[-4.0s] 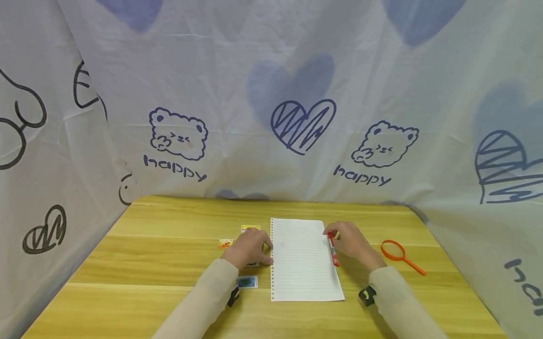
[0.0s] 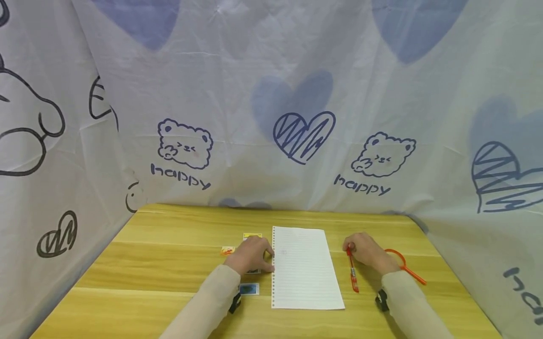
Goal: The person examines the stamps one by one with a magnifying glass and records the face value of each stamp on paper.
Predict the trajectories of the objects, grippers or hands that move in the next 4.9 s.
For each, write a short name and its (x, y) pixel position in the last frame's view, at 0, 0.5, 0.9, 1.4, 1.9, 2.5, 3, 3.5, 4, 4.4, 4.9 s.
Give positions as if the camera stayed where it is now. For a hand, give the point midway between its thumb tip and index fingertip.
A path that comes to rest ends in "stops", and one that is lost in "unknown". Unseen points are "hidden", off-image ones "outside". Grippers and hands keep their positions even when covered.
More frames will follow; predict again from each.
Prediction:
left hand: (272, 259) (272, 255) (264, 252) (253, 258) (249, 262) (246, 265) stops
right hand: (342, 246) (343, 241) (348, 241) (356, 244) (368, 247) (386, 253) (394, 259) (397, 262) (400, 265) (401, 264) (398, 262)

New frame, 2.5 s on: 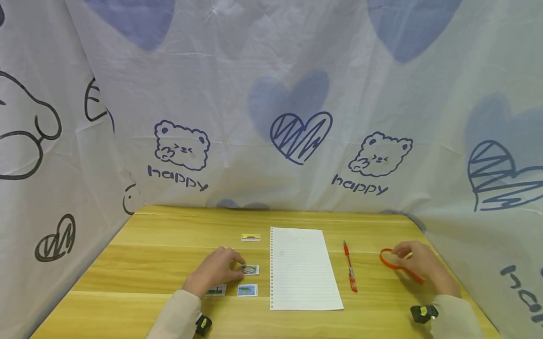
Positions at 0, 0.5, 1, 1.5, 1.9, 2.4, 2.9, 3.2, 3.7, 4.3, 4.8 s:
orange magnifying glass: (401, 266) (401, 266) (403, 265) (401, 265) (401, 265) (398, 261) (384, 254) (372, 250) (353, 245) (335, 246) (319, 245)
right hand: (384, 253) (393, 258) (395, 261) (398, 265) (400, 264) (396, 262) (382, 257) (371, 253) (353, 248) (335, 247) (321, 245)

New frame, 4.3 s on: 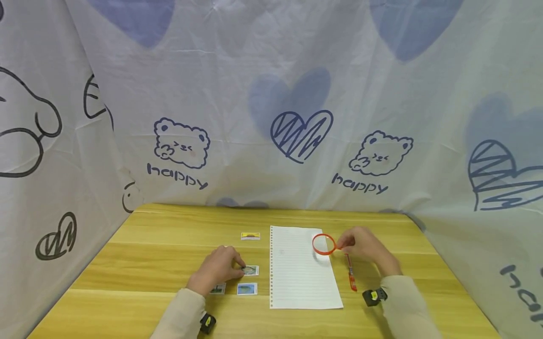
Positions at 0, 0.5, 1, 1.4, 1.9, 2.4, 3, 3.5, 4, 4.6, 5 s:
orange magnifying glass: (335, 248) (320, 247) (308, 247) (300, 248) (290, 252) (283, 254) (275, 259) (272, 261) (271, 263) stops
right hand: (334, 246) (321, 244) (310, 245) (302, 246) (293, 250) (286, 252) (277, 256) (274, 258) stops

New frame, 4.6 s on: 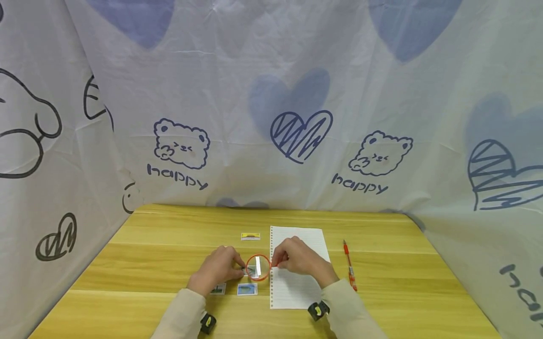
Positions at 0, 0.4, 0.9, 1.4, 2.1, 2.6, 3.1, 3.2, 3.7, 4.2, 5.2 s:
orange magnifying glass: (271, 266) (270, 266) (270, 266) (270, 265) (292, 253) (322, 246) (351, 243) (358, 243) (382, 248) (395, 252) (406, 262)
right hand: (274, 261) (273, 261) (273, 261) (273, 261) (294, 251) (323, 244) (350, 242) (355, 243) (379, 248) (392, 253) (403, 261)

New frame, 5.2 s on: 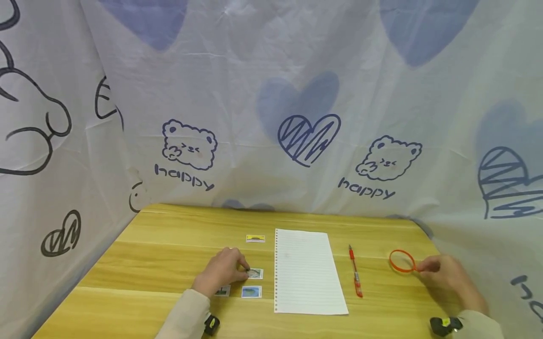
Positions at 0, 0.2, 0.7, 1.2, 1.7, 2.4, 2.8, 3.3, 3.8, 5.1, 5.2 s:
left hand: (248, 269) (248, 269) (248, 269) (249, 269) (249, 269) (248, 269) (249, 269) (247, 266) (256, 260) (275, 262) (275, 262)
right hand: (410, 267) (411, 269) (412, 270) (411, 270) (411, 271) (411, 272) (408, 262) (404, 256) (388, 252) (345, 255) (346, 255)

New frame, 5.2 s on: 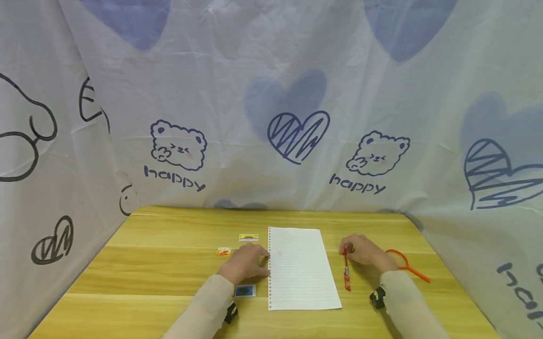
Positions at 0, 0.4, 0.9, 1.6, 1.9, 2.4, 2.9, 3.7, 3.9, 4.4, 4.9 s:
red pen: (346, 268) (343, 267) (333, 232) (327, 227) (325, 228) (319, 229) (313, 233) (311, 237) stops
right hand: (339, 251) (339, 251) (331, 238) (321, 236) (315, 235) (306, 237) (297, 240) (292, 244) stops

